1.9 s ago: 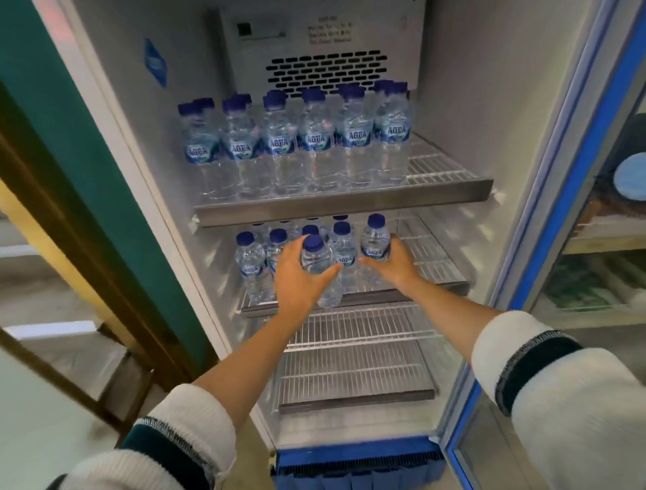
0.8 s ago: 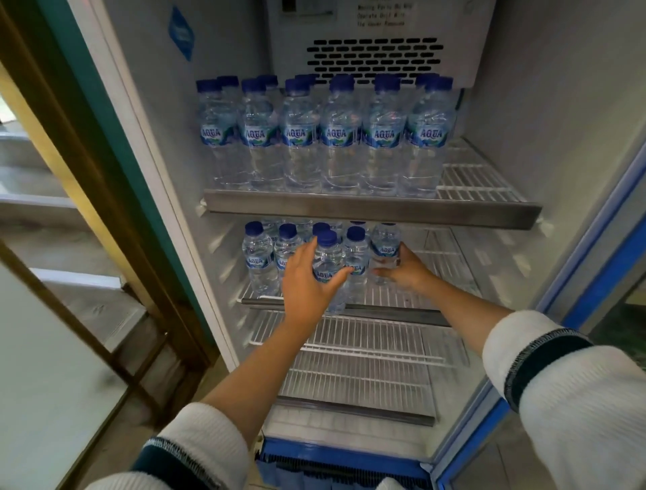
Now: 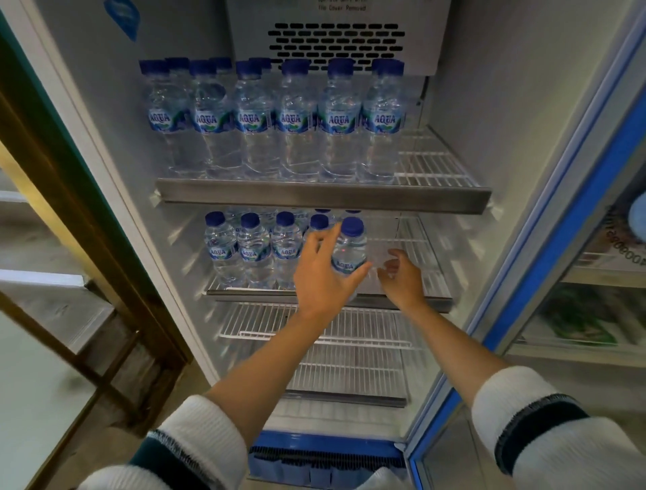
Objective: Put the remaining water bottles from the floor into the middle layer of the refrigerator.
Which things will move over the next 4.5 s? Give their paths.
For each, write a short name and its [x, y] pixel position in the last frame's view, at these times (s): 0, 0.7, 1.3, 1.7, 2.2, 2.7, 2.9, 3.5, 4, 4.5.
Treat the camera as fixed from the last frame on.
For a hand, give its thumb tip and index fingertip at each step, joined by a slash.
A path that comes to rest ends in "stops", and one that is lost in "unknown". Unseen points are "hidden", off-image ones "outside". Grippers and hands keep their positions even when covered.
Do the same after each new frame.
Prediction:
left hand: [369, 263]/[337, 223] [376, 254]/[343, 217] [298, 325]/[279, 283] [295, 337]/[271, 285] [294, 339]/[271, 285] [297, 340]/[270, 288] [279, 360]/[247, 313] outside outside outside
right hand: [380, 270]/[388, 252] [378, 279]/[375, 267] [346, 287]/[354, 263] [334, 287]/[353, 265] [372, 223]/[356, 231] [355, 274]/[366, 266] [304, 326]/[309, 299] outside outside outside

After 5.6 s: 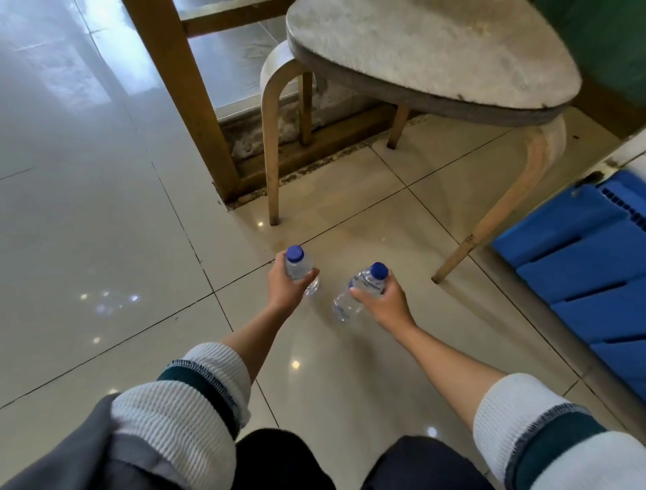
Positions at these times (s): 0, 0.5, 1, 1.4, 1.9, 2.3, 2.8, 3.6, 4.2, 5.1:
small water bottle with blue cap: [301, 271] [281, 188] hidden hidden hidden hidden hidden hidden hidden hidden
small water bottle with blue cap: [359, 292] [540, 202] hidden hidden hidden hidden hidden hidden hidden hidden
left hand: [319, 272]/[298, 255] [330, 152]/[290, 138] unknown
right hand: [351, 292]/[365, 276] [464, 204]/[486, 188] unknown

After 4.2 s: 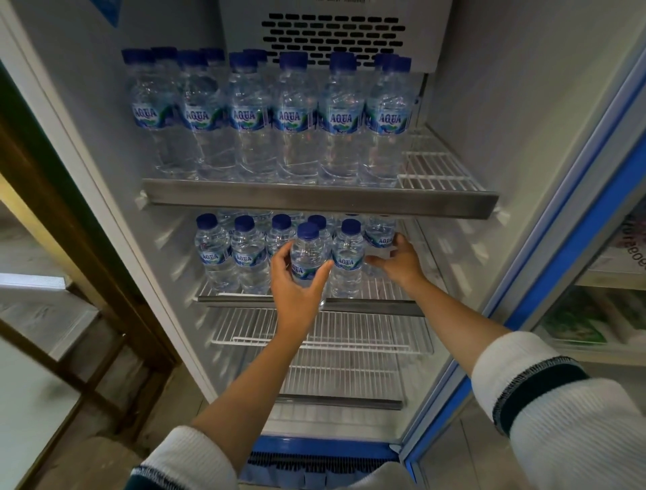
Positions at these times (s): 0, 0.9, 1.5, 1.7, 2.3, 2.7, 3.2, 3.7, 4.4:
small water bottle with blue cap: [308, 263] [324, 264] [403, 261] [403, 263] [391, 255] [383, 258] stops
small water bottle with blue cap: [378, 240] [386, 223] stops
left hand: [331, 263]/[298, 242] [346, 265]/[311, 243] [422, 270]/[387, 236] [421, 275]/[388, 243] [403, 276]/[377, 222] [401, 308]/[385, 255] [335, 344]/[324, 288] [337, 349]/[324, 289] [337, 352]/[326, 289]
right hand: [363, 259]/[383, 238] [375, 274]/[394, 251] [410, 300]/[419, 284] [410, 300]/[419, 284] [410, 299]/[418, 285] [410, 299]/[417, 284] [374, 284]/[391, 265] [367, 281]/[384, 260] [371, 288]/[386, 262]

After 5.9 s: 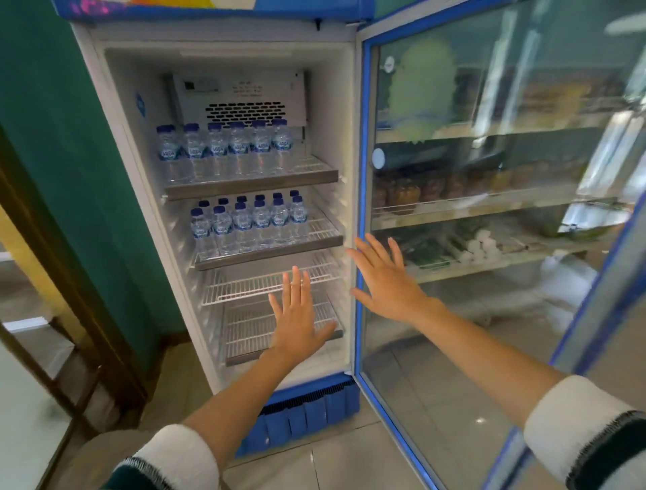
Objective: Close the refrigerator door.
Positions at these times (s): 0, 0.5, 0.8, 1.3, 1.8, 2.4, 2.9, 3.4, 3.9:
blue-framed glass refrigerator door: [495, 237] [495, 237] [495, 237] [497, 246] [421, 278] [285, 237] [257, 212] [235, 184] [236, 188]
left hand: [338, 320]/[302, 271] [603, 396]/[497, 308] outside/[556, 299] [589, 364]/[541, 301] [462, 390]/[389, 356] [264, 351]/[193, 334] [185, 301]/[162, 288] [182, 261]/[145, 249] [185, 250]/[144, 239]
right hand: [350, 285]/[349, 244] [576, 308]/[560, 274] [643, 271]/[627, 243] [581, 272]/[586, 226] [433, 337]/[424, 327] [180, 315]/[192, 300] [114, 260]/[141, 259] [134, 235]/[146, 233] [133, 225]/[135, 210]

